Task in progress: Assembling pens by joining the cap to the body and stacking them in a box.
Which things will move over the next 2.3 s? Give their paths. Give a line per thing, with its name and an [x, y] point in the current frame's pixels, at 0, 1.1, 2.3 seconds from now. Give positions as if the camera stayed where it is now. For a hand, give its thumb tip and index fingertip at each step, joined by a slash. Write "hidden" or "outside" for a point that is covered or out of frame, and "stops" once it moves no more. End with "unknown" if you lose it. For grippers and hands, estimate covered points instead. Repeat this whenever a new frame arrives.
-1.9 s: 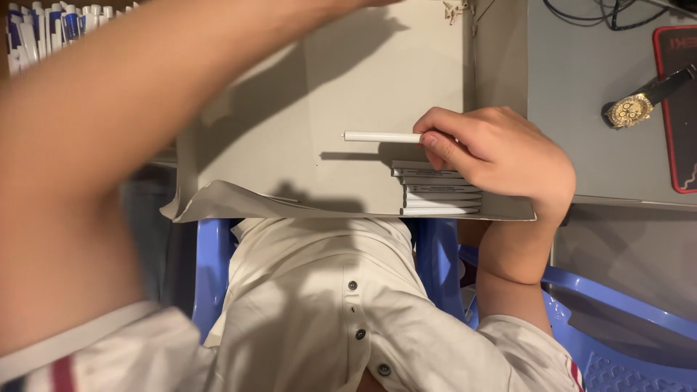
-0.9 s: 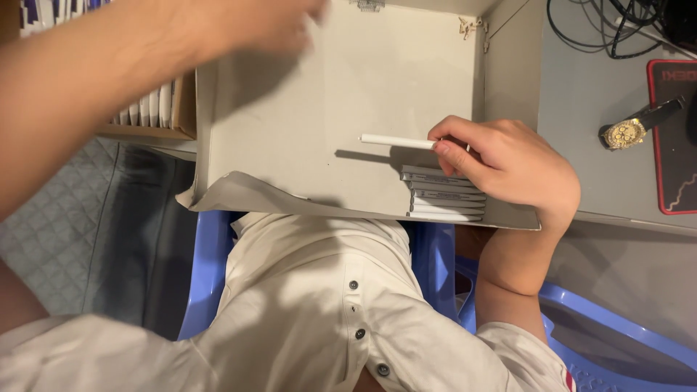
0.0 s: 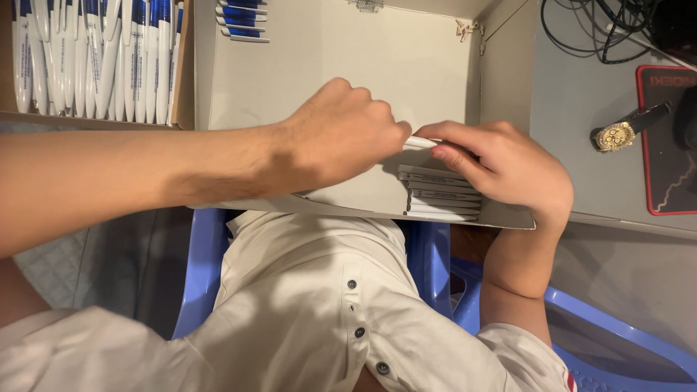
white pen barrel: [420, 143] [422, 145] [428, 159]
thin white ink refill: hidden [296, 152] [285, 179]
left hand: [360, 130]/[376, 138] [228, 118]/[240, 140] [387, 171]/[381, 179]
right hand: [440, 151]/[422, 136] [441, 152]/[429, 146] [433, 167]/[420, 158]

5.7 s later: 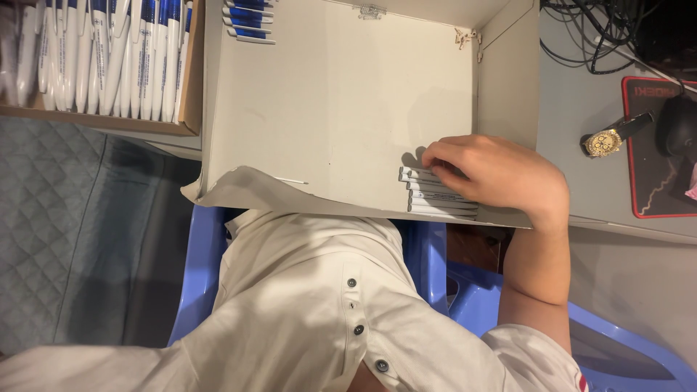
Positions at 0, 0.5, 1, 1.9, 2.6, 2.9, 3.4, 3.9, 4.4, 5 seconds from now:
white pen barrel with blue print: hidden hidden hidden [391, 129] [401, 133] [406, 125] [409, 130] [411, 134] [412, 125] [410, 128]
blue pen cap with white clip: hidden hidden [264, 19] [339, 124] [349, 120] [351, 117] [353, 124] [356, 130] [357, 117] [357, 124]
right hand: [441, 170]/[430, 171] [437, 171]/[426, 168] [429, 167]/[418, 143] [431, 155]/[429, 142] [435, 144]/[435, 147] [448, 126]/[450, 158] [451, 123]/[468, 164] [452, 127]/[477, 166] [459, 118]/[482, 162] [448, 132]/[451, 151]

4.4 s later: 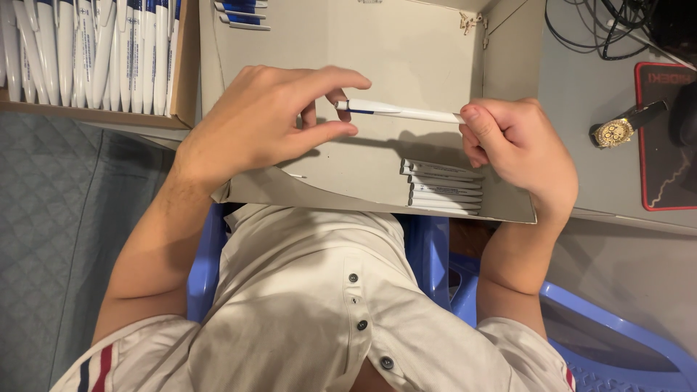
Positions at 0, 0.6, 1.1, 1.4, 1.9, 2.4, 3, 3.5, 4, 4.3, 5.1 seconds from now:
white pen barrel with blue print: [416, 114] [414, 118] [414, 123] [413, 124] [413, 123] [413, 124] [412, 126] [412, 126] [411, 126] [412, 128] [410, 137]
blue pen cap with white clip: [358, 107] [358, 113] [358, 118] [357, 120] [355, 120] [354, 121] [353, 120] [353, 125] [352, 122] [352, 125] [352, 129]
left hand: [350, 130]/[362, 90] [347, 118]/[345, 120] [345, 131]/[351, 109] [347, 129]/[345, 119] [351, 136]/[352, 109] [347, 123]/[347, 124] [346, 134]/[347, 117] [347, 131]/[352, 119] [346, 128]/[347, 121] [347, 133]/[351, 124] [347, 133]/[346, 137]
right hand: [466, 107]/[490, 153] [455, 121]/[458, 142] [457, 119]/[458, 151] [456, 123]/[457, 146] [454, 123]/[455, 145] [450, 129]/[453, 139] [452, 126]/[452, 145] [447, 133]/[453, 133] [449, 129]/[450, 143] [447, 134]/[451, 138] [439, 146]/[448, 146]

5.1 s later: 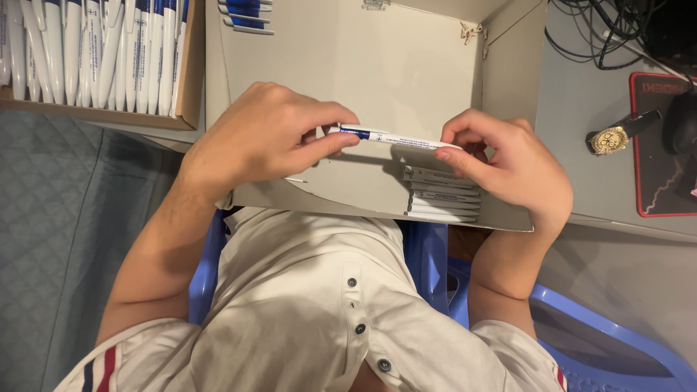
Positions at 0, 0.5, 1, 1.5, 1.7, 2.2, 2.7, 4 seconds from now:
white pen barrel with blue print: [412, 142] [412, 135] [411, 134] [411, 132] [411, 133] [412, 134] [412, 136] [420, 124]
blue pen cap with white clip: [355, 133] [355, 128] [355, 127] [354, 126] [355, 127] [355, 128] [355, 128] [341, 90]
left hand: [350, 137]/[349, 140] [351, 129]/[350, 134] [350, 130]/[350, 128] [350, 131]/[349, 132] [350, 130]/[350, 130] [349, 132]/[349, 132] [349, 132]/[349, 132] [337, 100]/[351, 87]
right hand: [440, 151]/[448, 151] [452, 136]/[453, 153] stops

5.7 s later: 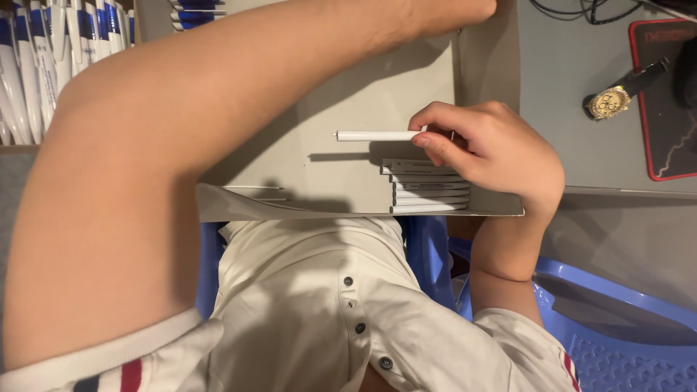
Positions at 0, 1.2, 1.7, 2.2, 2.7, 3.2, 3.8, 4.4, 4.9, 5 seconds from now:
white pen barrel with blue print: [381, 136] [377, 136] [383, 134] [388, 136] [391, 143] [395, 146] [397, 145] [398, 150] stops
thin white ink refill: hidden hidden hidden hidden hidden [347, 150] [307, 153] hidden hidden hidden
left hand: outside/[310, 13] [255, 61]/[268, 59] [279, 63]/[304, 48] [348, 135]/[329, 143] [361, 148]/[347, 139] [277, 144]/[288, 157] [215, 136]/[229, 156] [155, 166]/[202, 159] [346, 164]/[342, 153] [357, 167]/[349, 165]
right hand: [420, 137]/[417, 137] [414, 136]/[411, 135] [418, 136]/[416, 133] [408, 147]/[403, 132] [406, 150]/[384, 137] [412, 151]/[393, 146] [414, 149]/[398, 143] [409, 154]/[394, 148] [408, 155]/[404, 144] [409, 159]/[404, 149]

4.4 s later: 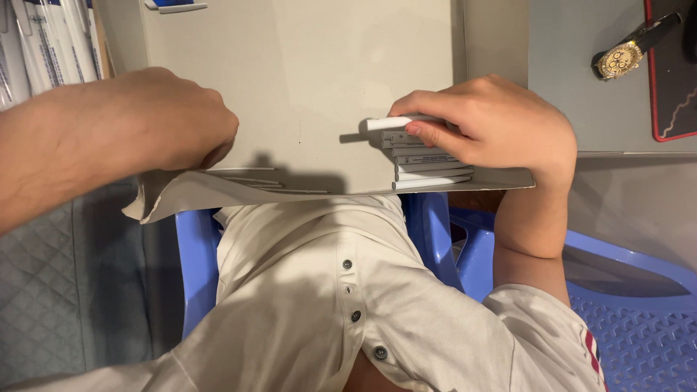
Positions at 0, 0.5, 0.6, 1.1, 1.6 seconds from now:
left hand: [132, 154]/[186, 143] [345, 140]/[340, 127] [357, 143]/[348, 140] [357, 135]/[340, 143] [355, 133]/[342, 141]

